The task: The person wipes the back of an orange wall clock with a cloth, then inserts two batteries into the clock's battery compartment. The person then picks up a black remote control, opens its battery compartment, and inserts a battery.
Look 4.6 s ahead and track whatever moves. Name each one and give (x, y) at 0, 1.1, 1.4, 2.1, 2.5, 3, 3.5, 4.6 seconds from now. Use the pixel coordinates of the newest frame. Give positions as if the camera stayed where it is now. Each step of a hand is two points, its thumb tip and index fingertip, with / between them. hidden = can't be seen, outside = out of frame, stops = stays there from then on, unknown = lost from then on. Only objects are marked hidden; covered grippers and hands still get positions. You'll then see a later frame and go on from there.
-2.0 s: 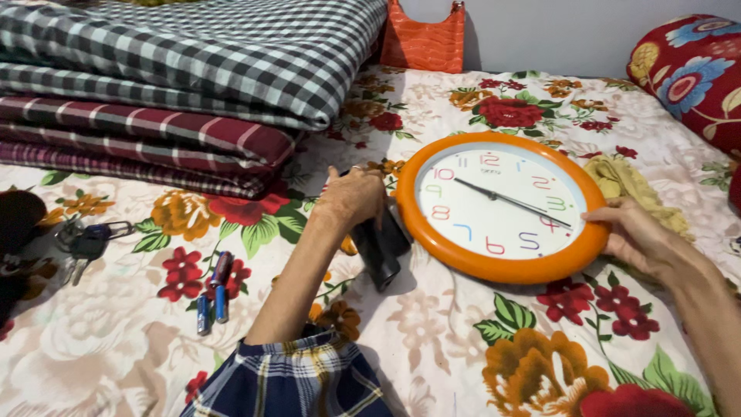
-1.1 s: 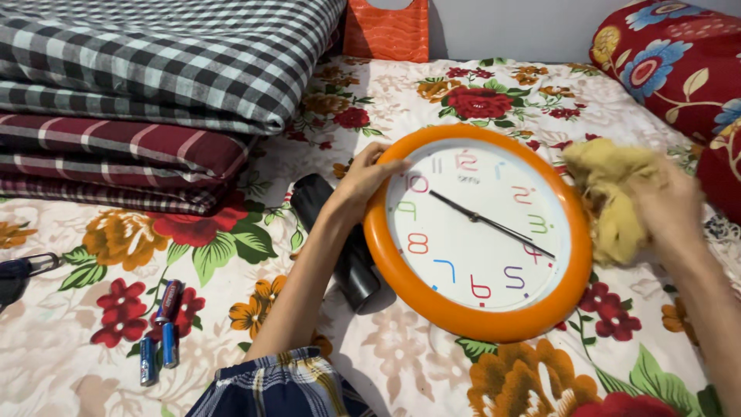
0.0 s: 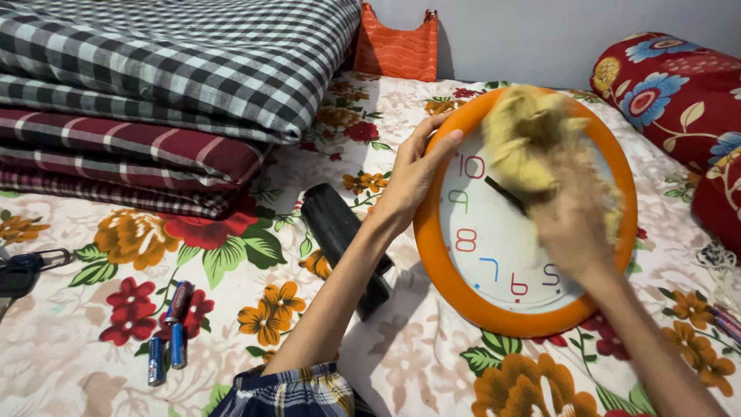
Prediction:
orange wall clock with black back: (524, 211) (535, 131) (535, 147) (526, 200) (534, 209) (516, 214) (471, 201) (495, 263)
yellow cloth: (542, 151) (695, 166) (714, 166) (582, 165) (537, 156) (493, 200) (500, 264) (558, 214)
left hand: (456, 138)/(457, 123) (431, 129)/(405, 91) (390, 120)/(411, 124) (447, 101)/(470, 118) (458, 120)/(477, 119) (423, 131)/(445, 143) (383, 136)/(396, 131) (408, 180)/(413, 162)
right hand: (543, 206)/(562, 153) (631, 177)/(676, 166) (680, 141)/(688, 125) (497, 226)/(524, 170) (541, 200)/(558, 151) (467, 247)/(472, 223) (553, 270)/(515, 254) (553, 236)/(557, 223)

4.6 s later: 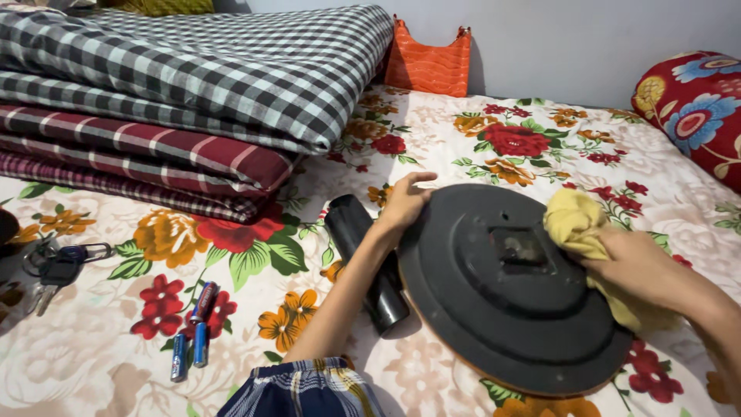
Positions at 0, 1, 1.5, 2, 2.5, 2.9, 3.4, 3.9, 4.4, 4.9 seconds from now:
orange wall clock with black back: (515, 284) (526, 295) (539, 297) (535, 296) stops
yellow cloth: (585, 237) (586, 251) (698, 199) (628, 224) (626, 209) (598, 216) (660, 217) stops
blue and red Eveready battery: (204, 302) (204, 302) (204, 302) (204, 302) (204, 302) (271, 288) (379, 264) (527, 232) (570, 233) (577, 244)
left hand: (430, 194)/(437, 176) (437, 249)/(425, 213) (450, 247)/(454, 199) (464, 244)/(470, 204) (453, 245)/(457, 208) (280, 248)/(256, 214) (225, 286)/(226, 267) (524, 231)/(539, 203) (510, 233)/(505, 210) (475, 219)/(420, 208)
right hand: (579, 260)/(584, 247) (606, 234)/(586, 210) (717, 212)/outside (632, 254)/(639, 223) (655, 240)/(659, 225) (615, 245)/(622, 214) (569, 280)/(568, 247) (584, 253)/(568, 223) (585, 251)/(574, 226) (593, 249)/(590, 230)

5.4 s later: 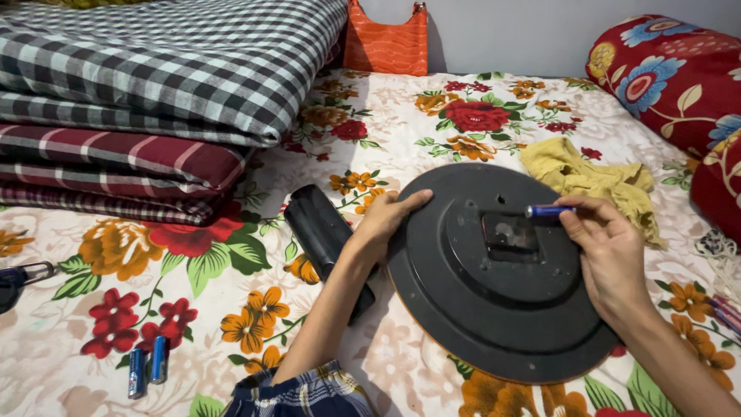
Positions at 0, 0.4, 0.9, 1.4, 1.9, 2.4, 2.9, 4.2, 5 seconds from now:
orange wall clock with black back: (504, 269) (482, 203) (491, 159) (499, 166) (506, 167) (508, 167) (509, 168) (516, 165) (496, 216)
blue and red Eveready battery: (550, 211) (572, 190) (582, 188) (549, 197) (534, 208) (513, 210) (508, 209) (511, 210) (498, 224)
left hand: (426, 193)/(421, 207) (402, 150)/(407, 152) (386, 131)/(391, 126) (388, 132)/(402, 130) (382, 131)/(404, 124) (385, 132)/(406, 125) (387, 132)/(408, 125) (399, 130)/(416, 126) (394, 145)/(410, 154)
right hand: (567, 216)/(566, 203) (594, 204)/(611, 178) (610, 189)/(618, 174) (570, 204)/(581, 187) (555, 213)/(570, 198) (538, 223)/(546, 215) (537, 220)/(544, 214) (542, 224)/(543, 216) (530, 234)/(534, 218)

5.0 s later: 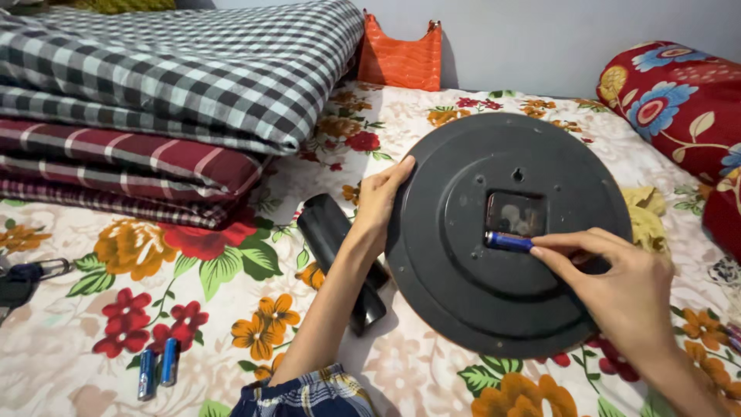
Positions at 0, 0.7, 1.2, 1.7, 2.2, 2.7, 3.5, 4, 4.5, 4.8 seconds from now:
orange wall clock with black back: (508, 233) (523, 176) (508, 174) (506, 172) (509, 171) (504, 170) (505, 180) stops
blue and red Eveready battery: (511, 241) (534, 213) (521, 208) (517, 207) (518, 208) (515, 203) (554, 195) (523, 207) (518, 206) (518, 205)
left hand: (409, 160)/(424, 169) (417, 150)/(428, 138) (401, 151)/(418, 145) (395, 152)/(413, 149) (400, 150)/(419, 156) (394, 151)/(412, 149) stops
right hand: (544, 253)/(547, 236) (560, 221)/(570, 205) (547, 213)/(558, 207) (542, 207)/(553, 210) (540, 207)/(541, 218) (540, 205)/(544, 215) (551, 193)/(578, 170) (537, 211)/(530, 197) (532, 212)/(549, 201) (531, 214)/(549, 195)

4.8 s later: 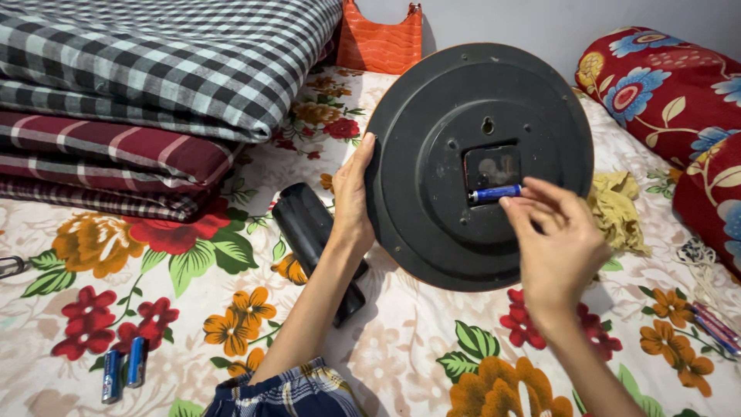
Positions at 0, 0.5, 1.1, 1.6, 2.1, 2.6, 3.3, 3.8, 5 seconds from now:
orange wall clock with black back: (479, 167) (479, 168) (482, 163) (484, 159) (494, 166) (500, 166) (496, 168) (471, 216) (492, 156)
blue and red Eveready battery: (496, 193) (497, 196) (497, 196) (493, 198) (498, 207) (499, 211) (503, 209) (476, 217) (487, 200)
left hand: (366, 138)/(388, 134) (369, 141)/(388, 138) (367, 140)/(390, 137) (365, 139)/(389, 136) (370, 136)/(395, 135) (377, 135)/(401, 135) (379, 134)/(401, 135) (384, 139)/(382, 129) (496, 214)/(504, 140)
right hand: (509, 203)/(526, 183) (517, 199)/(526, 196) (517, 198)/(521, 208) (515, 197)/(519, 211) (526, 204)/(632, 143) (528, 218)/(636, 136) (504, 219)/(622, 154) (527, 203)/(561, 190) (548, 189)/(596, 152)

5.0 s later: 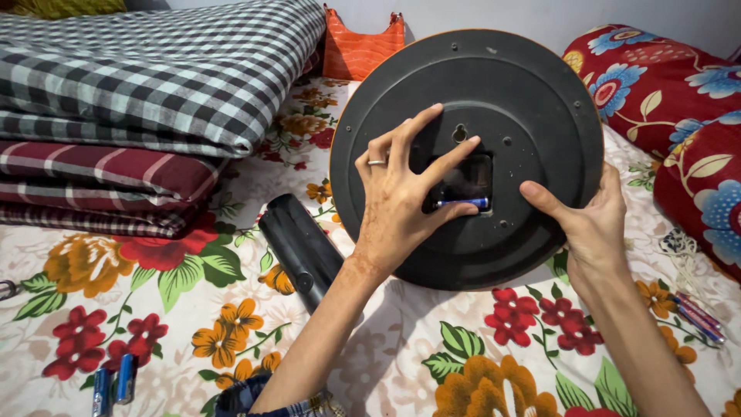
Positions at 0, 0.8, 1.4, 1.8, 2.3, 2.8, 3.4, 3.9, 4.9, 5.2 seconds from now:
orange wall clock with black back: (467, 160) (466, 160) (467, 164) (469, 163) (486, 152) (489, 152) (411, 167) (417, 170) (446, 166) (446, 166)
left hand: (472, 217)/(473, 145) (469, 218)/(467, 143) (460, 216)/(458, 179) (462, 212)/(451, 182) (470, 209)/(458, 151) (475, 167)/(446, 99) (342, 155)/(348, 156) (316, 170)/(334, 164) (332, 148)/(341, 160) (332, 146)/(341, 160)
right hand: (523, 190)/(568, 151) (523, 191)/(570, 150) (526, 190)/(571, 150) (525, 189)/(569, 154) (532, 184)/(590, 146) (498, 212)/(564, 181) (410, 253)/(419, 198) (536, 201)/(534, 182) (575, 202)/(553, 203) (574, 203)/(554, 204)

